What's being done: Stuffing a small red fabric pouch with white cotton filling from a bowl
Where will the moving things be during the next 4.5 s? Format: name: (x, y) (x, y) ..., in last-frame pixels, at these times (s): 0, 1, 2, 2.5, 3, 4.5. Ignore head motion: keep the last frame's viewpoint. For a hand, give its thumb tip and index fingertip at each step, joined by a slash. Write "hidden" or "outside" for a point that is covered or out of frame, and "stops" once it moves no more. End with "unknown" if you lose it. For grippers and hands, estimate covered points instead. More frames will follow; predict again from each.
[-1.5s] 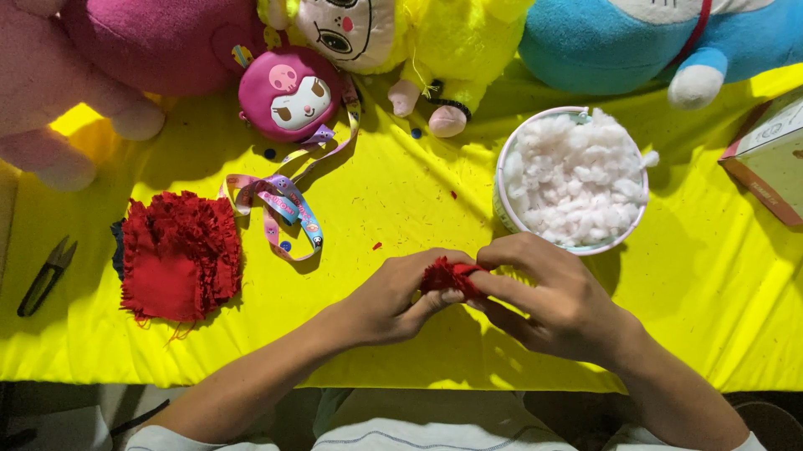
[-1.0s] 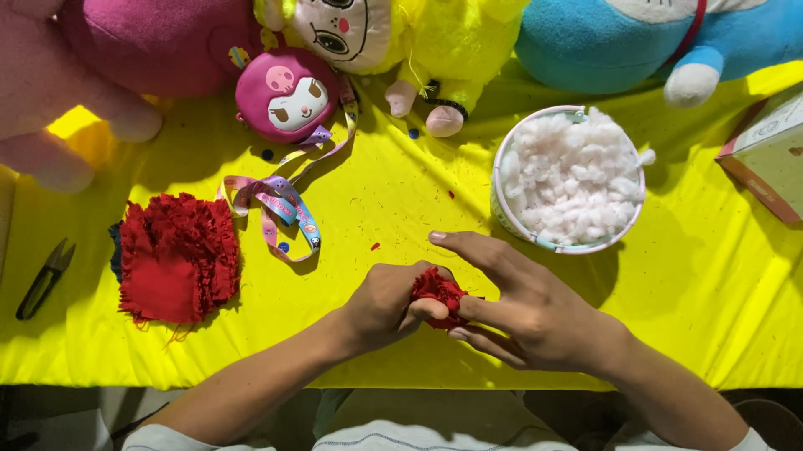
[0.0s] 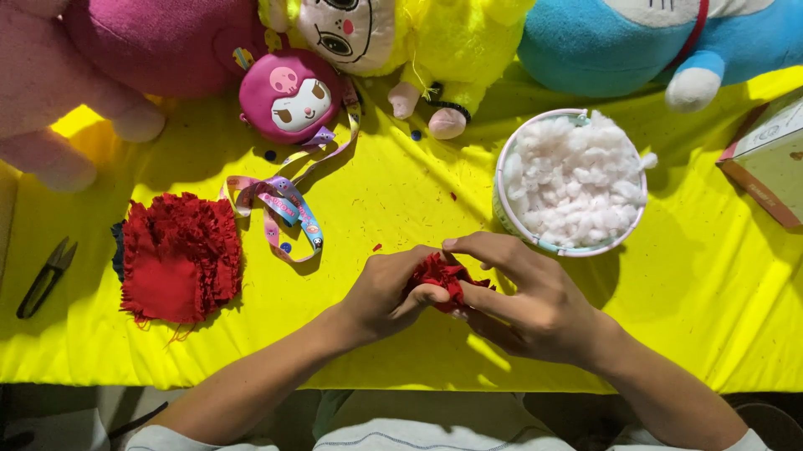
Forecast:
small red fabric pouch: (443, 279) (451, 282) (435, 255) stops
left hand: (442, 295)/(444, 270) (447, 301)/(468, 267) (444, 278)/(447, 240) (448, 278)/(449, 241) (445, 278)/(446, 239) (438, 278)/(446, 239)
right hand: (467, 307)/(456, 287) (486, 298)/(478, 284) (555, 208)/(558, 212) (532, 205)/(531, 179) (534, 211)/(537, 190) (525, 219)/(522, 201)

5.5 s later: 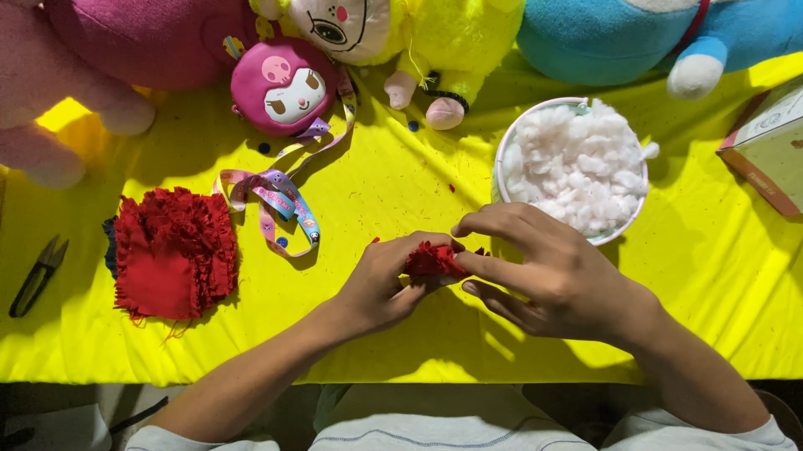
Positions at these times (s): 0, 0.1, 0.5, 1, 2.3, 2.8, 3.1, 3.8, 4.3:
left hand: (446, 276)/(453, 250) (449, 280)/(455, 247) (445, 278)/(452, 244) (451, 286)/(458, 254) (453, 292)/(459, 257) (454, 294)/(463, 256) (447, 284)/(456, 249) (436, 282)/(451, 246) (446, 282)/(455, 247)
right hand: (472, 283)/(459, 257) (473, 286)/(454, 260) (475, 288)/(461, 261) (477, 291)/(462, 267) (463, 291)/(464, 270) (484, 287)/(479, 268) (514, 264)/(522, 241) (538, 208)/(547, 205) (525, 206)/(530, 176)

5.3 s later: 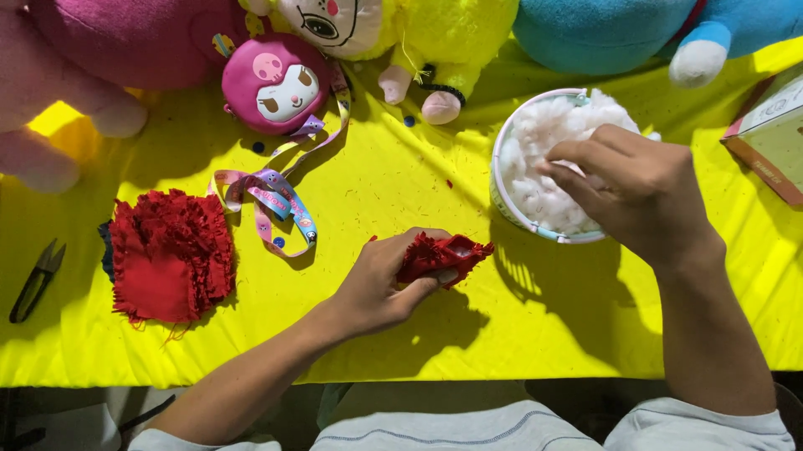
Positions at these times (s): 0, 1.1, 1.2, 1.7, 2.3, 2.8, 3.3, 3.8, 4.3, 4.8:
right hand: (541, 171)/(556, 164) (564, 166)/(552, 151) (540, 171)/(547, 160) (550, 149)/(560, 151) (556, 152)/(549, 146) (610, 164)/(580, 146) (486, 262)/(477, 237) (460, 289)/(456, 253) (473, 287)/(449, 259) (484, 286)/(455, 261)

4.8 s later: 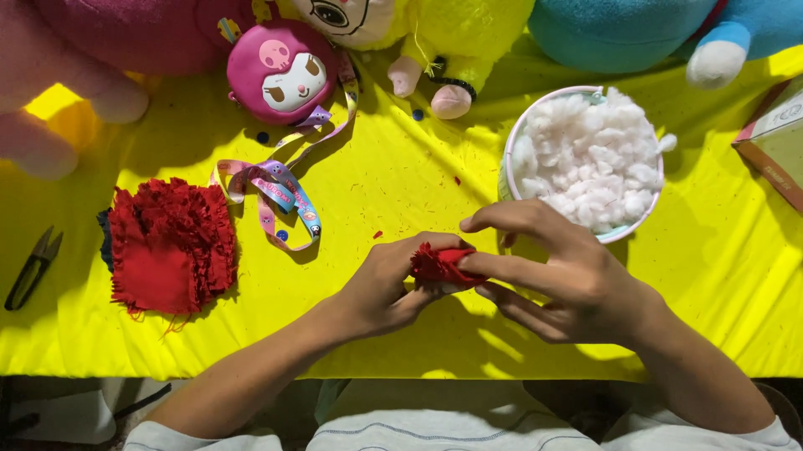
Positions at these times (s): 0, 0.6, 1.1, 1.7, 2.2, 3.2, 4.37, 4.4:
small red fabric pouch: (445, 267) (446, 272) (445, 275) (444, 283) (447, 265) (453, 270) (446, 263) (447, 263)
left hand: (454, 285)/(461, 250) (457, 293)/(463, 255) (457, 294)/(464, 259) (444, 287)/(453, 266) (452, 284)/(458, 253) (464, 295)/(477, 247) (453, 278)/(465, 243) (451, 278)/(465, 243)
right hand: (494, 287)/(466, 261) (487, 297)/(457, 273) (474, 307)/(453, 280) (460, 313)/(437, 286) (466, 284)/(462, 264) (485, 280)/(489, 262) (479, 274)/(465, 257) (479, 274)/(465, 258)

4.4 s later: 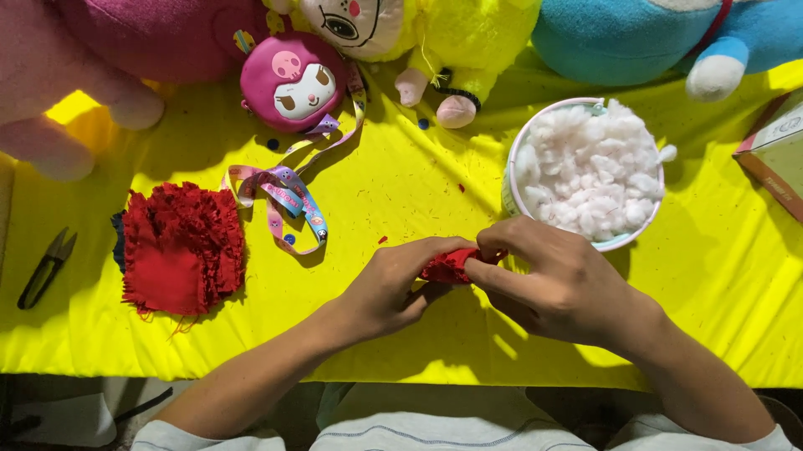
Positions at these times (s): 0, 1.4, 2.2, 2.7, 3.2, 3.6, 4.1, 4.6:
small white cotton tuft: hidden hidden (563, 187) (508, 246) (475, 260) (469, 257) hidden hidden
left hand: (454, 282)/(468, 247) (449, 279)/(466, 239) (450, 282)/(468, 239) (452, 281)/(469, 239) (456, 284)/(468, 243) (455, 285)/(472, 243) (458, 291)/(470, 256) (455, 285)/(467, 264)
right hand: (482, 278)/(468, 261) (585, 193)/(577, 188) (554, 194)/(577, 187) (515, 244)/(510, 229) (485, 268)/(487, 253) (476, 284)/(473, 255) (476, 292)/(465, 268) (464, 295)/(459, 269)

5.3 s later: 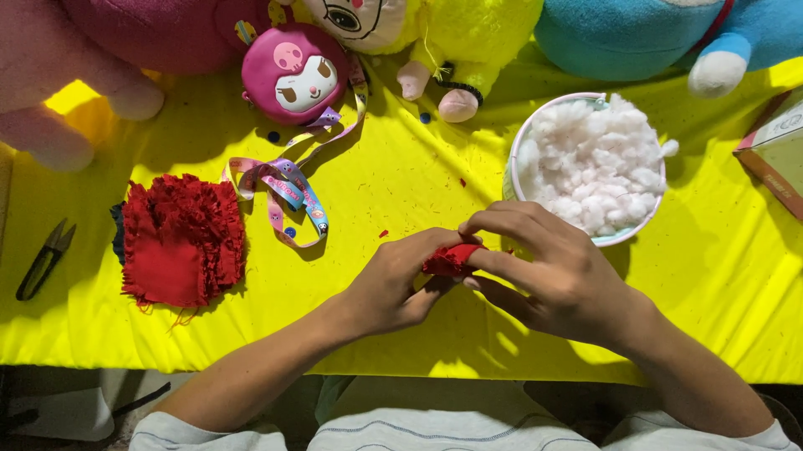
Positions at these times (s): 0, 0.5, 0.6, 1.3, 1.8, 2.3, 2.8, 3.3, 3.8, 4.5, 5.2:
left hand: (456, 276)/(467, 247) (458, 274)/(471, 245) (462, 280)/(474, 241) (460, 278)/(476, 242) (456, 275)/(469, 242) (459, 277)/(471, 249) (447, 267)/(462, 236) (449, 269)/(458, 233) (447, 269)/(458, 234) (440, 271)/(458, 235) (442, 273)/(459, 235)
right hand: (470, 278)/(464, 253) (479, 276)/(473, 249) (479, 265)/(476, 246) (478, 277)/(485, 260) (476, 280)/(468, 253) (490, 292)/(465, 262) (551, 192)/(544, 153) (559, 181)/(552, 162) (557, 168)/(552, 154) (551, 166)/(559, 138) (569, 173)/(572, 171)

